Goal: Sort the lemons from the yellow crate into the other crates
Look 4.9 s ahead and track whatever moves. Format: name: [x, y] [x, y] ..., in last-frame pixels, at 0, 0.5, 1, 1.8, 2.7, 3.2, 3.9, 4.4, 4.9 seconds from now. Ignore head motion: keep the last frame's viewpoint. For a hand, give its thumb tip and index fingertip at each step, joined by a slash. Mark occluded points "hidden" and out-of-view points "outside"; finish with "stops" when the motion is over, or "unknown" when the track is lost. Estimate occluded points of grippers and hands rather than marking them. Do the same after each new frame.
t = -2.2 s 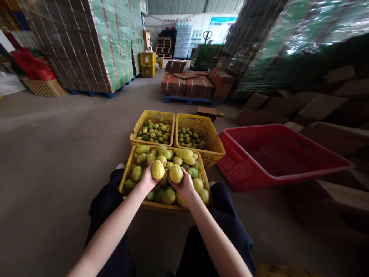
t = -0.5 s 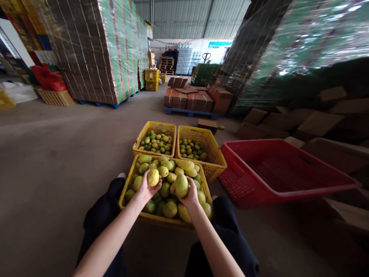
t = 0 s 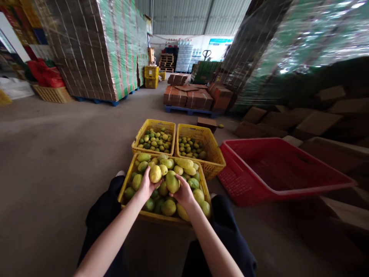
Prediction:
small yellow lemon: [155, 174] [152, 170] [154, 169] [161, 169] [150, 172] [158, 170] [148, 161] [157, 167] [162, 165]
yellow-green lemon: [172, 182] [173, 176] [173, 176] [176, 175] [175, 180] [181, 182] [189, 170] [182, 181] [183, 174]
left hand: [151, 166]/[157, 169] [155, 171]/[150, 165] [159, 177]/[151, 164] [165, 176]/[157, 165] [148, 163]/[156, 166] [152, 160]/[159, 163] [143, 156]/[150, 153] [154, 159]/[159, 156] [154, 159]/[164, 157]
right hand: [174, 175]/[171, 176] [169, 182]/[177, 171] [170, 182]/[180, 172] [169, 181]/[180, 171] [174, 170]/[174, 170] [180, 175]/[182, 172] [188, 161]/[184, 162] [183, 171]/[179, 173] [187, 168]/[181, 167]

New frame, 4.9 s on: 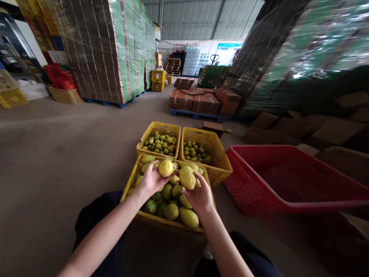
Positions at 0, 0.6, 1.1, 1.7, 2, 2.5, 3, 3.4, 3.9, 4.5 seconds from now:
left hand: [158, 161]/[169, 160] [163, 164]/[174, 167] [158, 159]/[174, 165] [159, 158]/[171, 165] [166, 159]/[172, 164] [167, 161]/[166, 153] [175, 181]/[171, 162] [174, 181]/[172, 163] [164, 161]/[165, 161] [164, 157]/[171, 160]
right hand: [191, 172]/[185, 171] [192, 169]/[183, 172] [189, 169]/[180, 177] [190, 168]/[180, 177] [188, 169]/[180, 176] [183, 173]/[183, 169] [182, 181]/[187, 169] [180, 181]/[186, 169] [184, 173]/[188, 171] [192, 166]/[189, 171]

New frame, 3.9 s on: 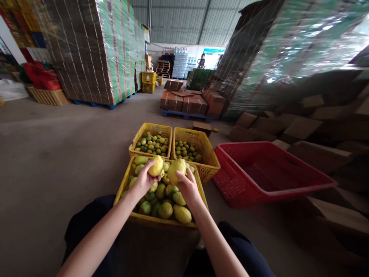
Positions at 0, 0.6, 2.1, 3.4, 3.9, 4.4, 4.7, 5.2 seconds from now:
yellow-green lemon: [176, 172] [182, 177] [176, 180] hidden hidden [170, 173] [170, 174] [169, 167]
left hand: [157, 160]/[158, 161] [157, 157]/[163, 159] [151, 158]/[155, 157] [146, 161]/[151, 156] [148, 157]/[154, 158] [147, 158]/[153, 161] [146, 157]/[154, 163] [148, 154]/[153, 155]
right hand: [176, 171]/[180, 169] [184, 164]/[181, 169] [179, 170]/[174, 173] unknown

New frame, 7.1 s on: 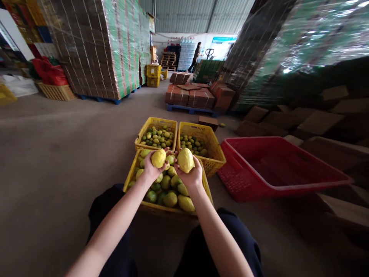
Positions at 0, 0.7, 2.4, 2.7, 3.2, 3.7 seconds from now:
yellow-green lemon: [186, 160] [184, 166] hidden [204, 136] hidden hidden
large bumpy yellow lemon: hidden hidden [184, 160] [184, 160] [184, 160] [195, 156]
left hand: [156, 151]/[166, 148] [161, 154]/[165, 148] [134, 196]/[133, 192] [137, 197]/[144, 197] [141, 192]/[141, 190] [150, 191]/[148, 187]

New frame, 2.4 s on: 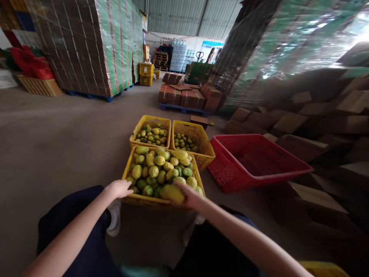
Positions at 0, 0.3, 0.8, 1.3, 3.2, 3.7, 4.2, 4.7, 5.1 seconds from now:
large bumpy yellow lemon: [179, 154] [179, 154] [179, 154] [190, 151] [195, 169] [182, 176] [180, 168] stops
green-tipped lemon: hidden hidden hidden hidden [162, 170] [153, 150] [164, 164] stops
left hand: [132, 190]/[130, 186] [135, 191]/[142, 190] [139, 186]/[138, 185] [148, 184]/[146, 181] [161, 163]/[163, 170] [151, 142]/[161, 143] [161, 152]/[165, 156] [163, 153]/[170, 159] [165, 153]/[171, 160]

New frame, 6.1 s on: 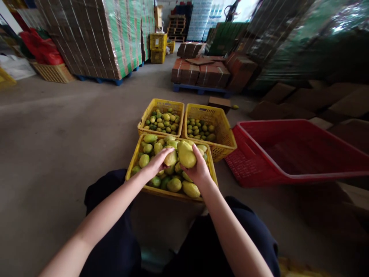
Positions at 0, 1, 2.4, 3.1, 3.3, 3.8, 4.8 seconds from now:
large bumpy yellow lemon: [186, 155] [191, 156] [188, 158] [183, 160] [183, 158] [182, 162] [184, 158]
green-tipped lemon: [170, 157] [162, 153] [169, 154] [167, 155] [167, 155] [167, 155] [167, 151]
left hand: [173, 149]/[173, 149] [159, 144]/[161, 144] [161, 142]/[169, 142] [163, 144]/[167, 144] [163, 144]/[167, 143] [165, 141]/[168, 145] [162, 143]/[168, 144]
right hand: [191, 145]/[186, 148] [199, 150]/[192, 149] [198, 150]/[191, 151] [195, 152]/[184, 151] [195, 151]/[184, 151] [195, 157]/[183, 153] [187, 146]/[184, 149]

